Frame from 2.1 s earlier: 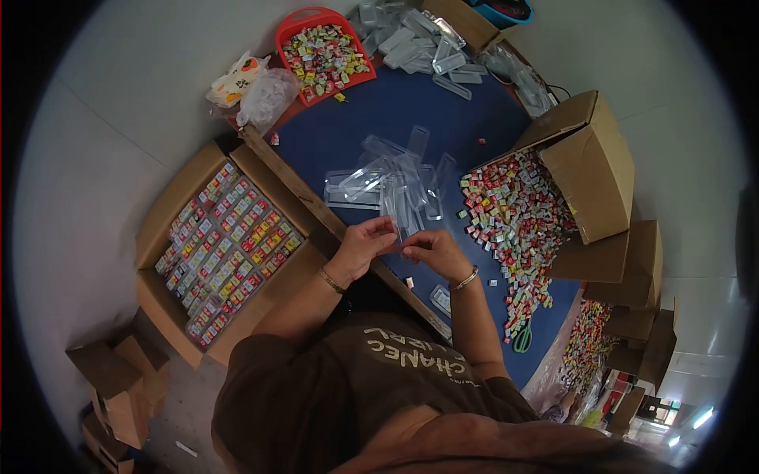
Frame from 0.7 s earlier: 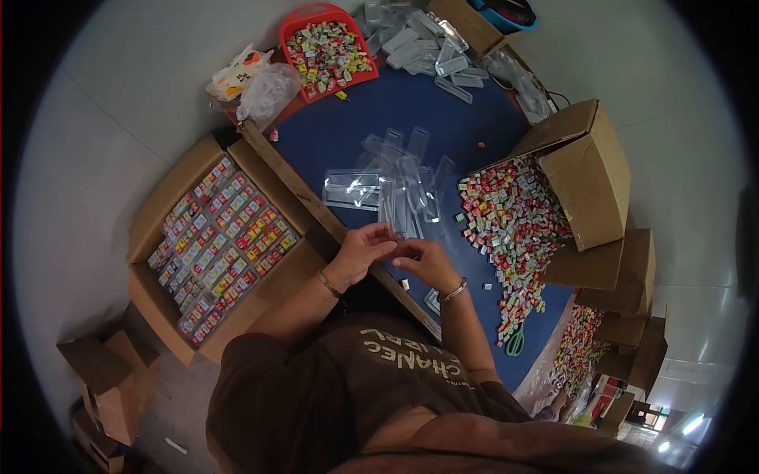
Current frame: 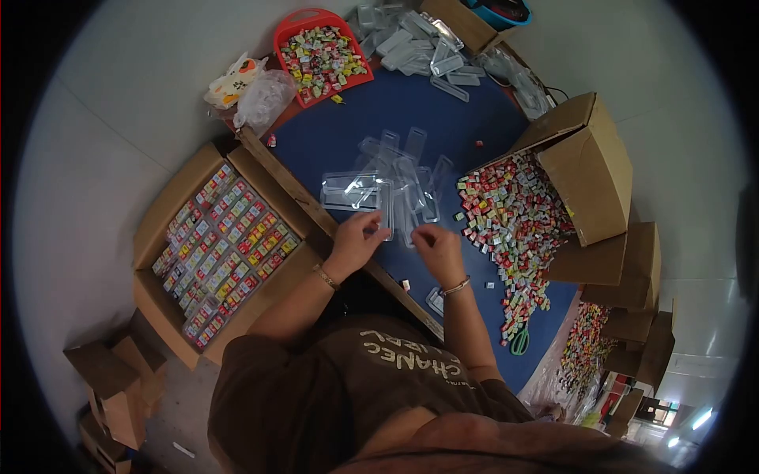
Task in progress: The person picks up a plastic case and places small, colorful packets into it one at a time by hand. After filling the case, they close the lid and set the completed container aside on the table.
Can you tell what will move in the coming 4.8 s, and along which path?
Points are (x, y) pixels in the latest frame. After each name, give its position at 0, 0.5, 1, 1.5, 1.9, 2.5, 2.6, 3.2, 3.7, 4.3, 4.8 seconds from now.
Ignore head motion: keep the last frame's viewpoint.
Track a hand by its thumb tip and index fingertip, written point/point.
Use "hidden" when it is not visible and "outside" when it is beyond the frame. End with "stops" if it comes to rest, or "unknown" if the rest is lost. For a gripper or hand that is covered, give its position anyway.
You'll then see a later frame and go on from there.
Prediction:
stack of clear plastic cases: (387, 211) (357, 177) (342, 174) (342, 174) (342, 174) (342, 174) (342, 174) hidden hidden hidden hidden
stack of clear plastic cases: (407, 219) (385, 208) (379, 201) (380, 226) (375, 217) (370, 225) (371, 223) (376, 227) (374, 228) (375, 222) (375, 222)
left hand: (385, 233)/(382, 212) (346, 188)/(343, 179) (381, 216)/(373, 198) (379, 247)/(382, 231) (378, 242)/(378, 225) (376, 244)/(377, 228) (376, 243)/(377, 227) (382, 249)/(382, 232) (378, 249)/(379, 233) (384, 255)/(385, 236) (380, 249)/(384, 234)
right hand: (410, 237)/(413, 234) (376, 237)/(386, 220) (390, 234)/(393, 226) (390, 257)/(389, 253) (384, 251)/(385, 241) (401, 231)/(405, 226) (394, 236)/(397, 229) (395, 249)/(395, 247) (398, 245)/(400, 241) (389, 261)/(385, 259) (382, 261)/(387, 250)

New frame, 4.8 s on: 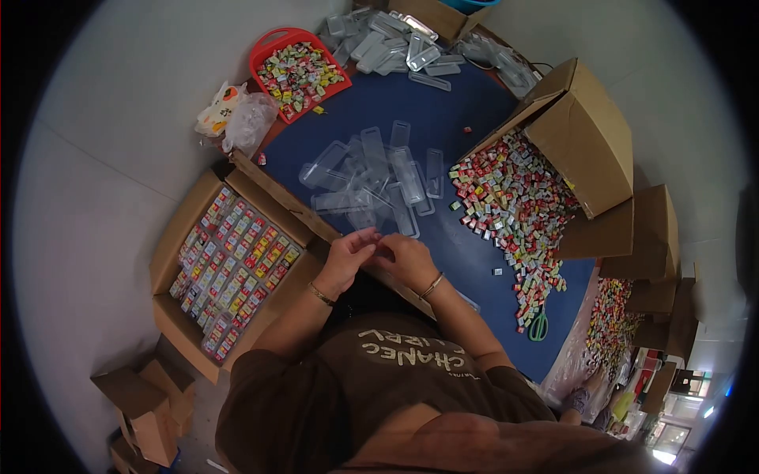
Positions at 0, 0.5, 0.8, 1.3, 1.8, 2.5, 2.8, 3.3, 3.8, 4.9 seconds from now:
clear plastic case with colorful packets: (439, 293) (439, 293) (444, 296) (455, 302) stops
clear plastic case: (434, 173) (434, 173) (434, 173) (434, 173) (452, 169) (522, 269) (535, 280) stops
left hand: (374, 247)/(377, 233) (395, 201)/(392, 187) (422, 241)/(434, 225) (464, 230)/(473, 219) (436, 191)/(434, 177) (457, 264)/(463, 256) (459, 252)/(464, 247) (453, 260)/(459, 255) (466, 261)/(466, 251) (474, 259)/(481, 254)
right hand: (376, 259)/(381, 248) (445, 255)/(447, 251) (465, 302)/(470, 291) (507, 262)/(522, 249) (488, 261)/(497, 247) (499, 278)/(501, 271) (484, 269)/(486, 264) (467, 278)/(474, 272) (487, 272)/(493, 272) (489, 268)/(494, 266)

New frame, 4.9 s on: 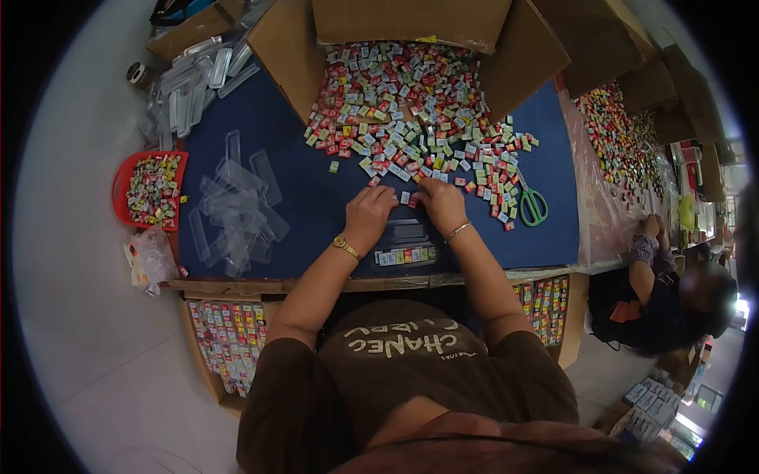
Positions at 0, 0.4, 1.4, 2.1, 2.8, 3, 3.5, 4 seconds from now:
left hand: (390, 203)/(392, 192) (376, 205)/(377, 192) (396, 212)/(400, 197) (394, 210)/(399, 196) (379, 211)/(382, 198) (371, 210)/(374, 196) (362, 212)/(364, 200) (380, 215)/(384, 193)
right hand: (416, 196)/(420, 189) (427, 197)/(423, 188) (429, 210)/(425, 191) (419, 207)/(415, 192) (444, 195)/(442, 182) (433, 199)/(434, 186) (404, 211)/(402, 191) (425, 208)/(421, 192)

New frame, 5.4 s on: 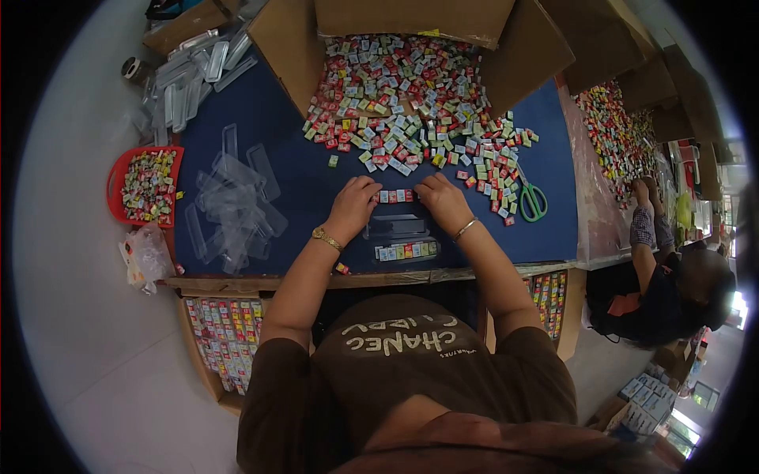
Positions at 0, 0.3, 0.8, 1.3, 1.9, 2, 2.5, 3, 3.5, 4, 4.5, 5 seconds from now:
clear plastic case: (397, 226) (397, 226) (397, 226) (397, 226) (399, 226) (399, 222) (395, 215) (398, 212) (404, 249) stops
clear plastic case: (263, 171) (263, 171) (263, 171) (263, 171) (263, 171) (263, 171) (263, 171) (263, 171) (263, 171) (263, 171) (292, 161) (383, 225)
row of red and white packets: (397, 196) (398, 195) (399, 194) (399, 196) (400, 226) (399, 223) (395, 216) (397, 212) (404, 248) stops
left hand: (374, 203)/(380, 187) (377, 207)/(380, 191) (378, 210)/(381, 190) (383, 206)/(388, 189) (375, 235)/(380, 222) (376, 231)/(380, 219) (375, 228)/(377, 219) (377, 226)/(379, 207) (382, 266)/(386, 243) (379, 266)/(381, 240) (289, 190)/(287, 186) (373, 191)/(371, 180)
right hand: (423, 202)/(420, 191) (419, 194)/(421, 184) (425, 196)/(420, 185) (423, 199)/(416, 185) (423, 228)/(422, 218) (424, 222)/(424, 213) (420, 224)/(418, 212) (424, 222)/(419, 207) (432, 260)/(424, 242) (427, 262)/(417, 240) (421, 212)/(417, 196) (401, 175)/(397, 155)

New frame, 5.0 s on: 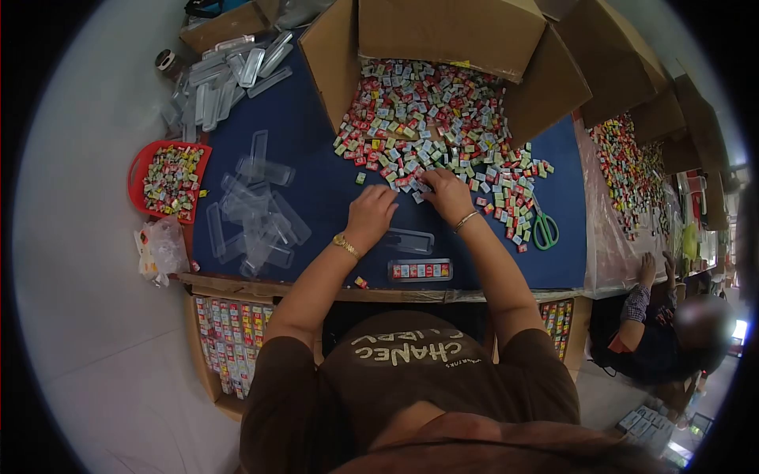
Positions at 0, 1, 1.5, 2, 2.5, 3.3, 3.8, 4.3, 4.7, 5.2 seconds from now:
row of small colorful packets: hidden (408, 209) (409, 210) (396, 211) (406, 212) (395, 214) (397, 213) (397, 216) (409, 244) (404, 241)
left hand: (397, 210)/(396, 199) (387, 202)/(390, 191) (396, 221)/(400, 205) (380, 221)/(387, 203) (388, 228)/(389, 207) (392, 226)/(392, 208) (377, 229)/(381, 209) (381, 227)/(387, 211) (388, 250)/(391, 239) (383, 253)/(383, 241)
right hand: (424, 197)/(421, 178) (428, 197)/(428, 188) (430, 208)/(434, 193) (408, 215)/(410, 204) (449, 201)/(447, 190) (406, 219)/(404, 202) (418, 221)/(414, 203) (414, 223)/(411, 209) (430, 246)/(429, 235) (431, 240)/(433, 237)

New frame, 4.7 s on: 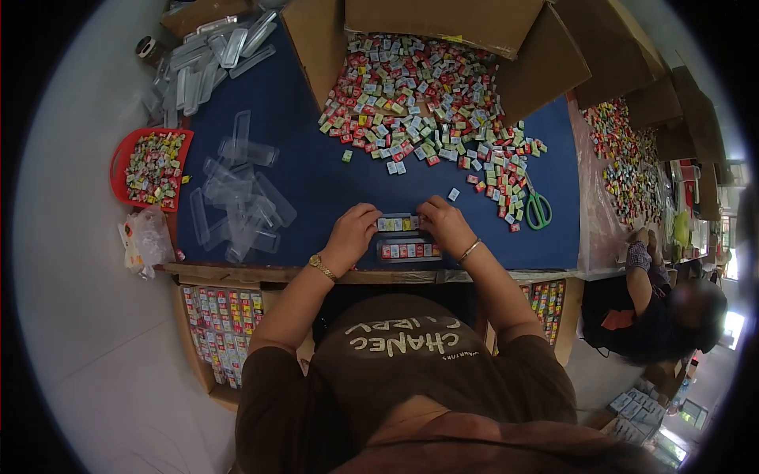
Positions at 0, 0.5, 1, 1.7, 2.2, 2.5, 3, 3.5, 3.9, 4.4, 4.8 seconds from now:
clear plastic case: (398, 223) (394, 220) (397, 219) (409, 251) stops
clear plastic case: (279, 201) (279, 201) (279, 201) (313, 200) (358, 199) (370, 214) stops
row of small colorful packets: (398, 223) (393, 220) (397, 219) (409, 252) stops
small white packet: hidden hidden hidden hidden hidden (406, 172) (411, 182) (403, 186) (383, 192) stops
left hand: (376, 230)/(380, 218) (372, 233)/(371, 221) (373, 233)/(376, 211) (288, 193)/(279, 185) (350, 214)/(356, 203) (375, 177)/(378, 165) (365, 188)/(365, 172) (362, 194)/(360, 180) (372, 199)/(372, 183) (382, 177)/(381, 161) (359, 199)/(363, 181)
right hand: (420, 225)/(419, 214) (421, 219)/(423, 215) (428, 228)/(426, 214) (419, 207)/(420, 199) (396, 175)/(395, 161) (407, 170)/(407, 158) (416, 181)/(414, 168) (403, 190)/(408, 182) (388, 192)/(392, 186) (399, 188)/(403, 175) (413, 177)/(409, 166)

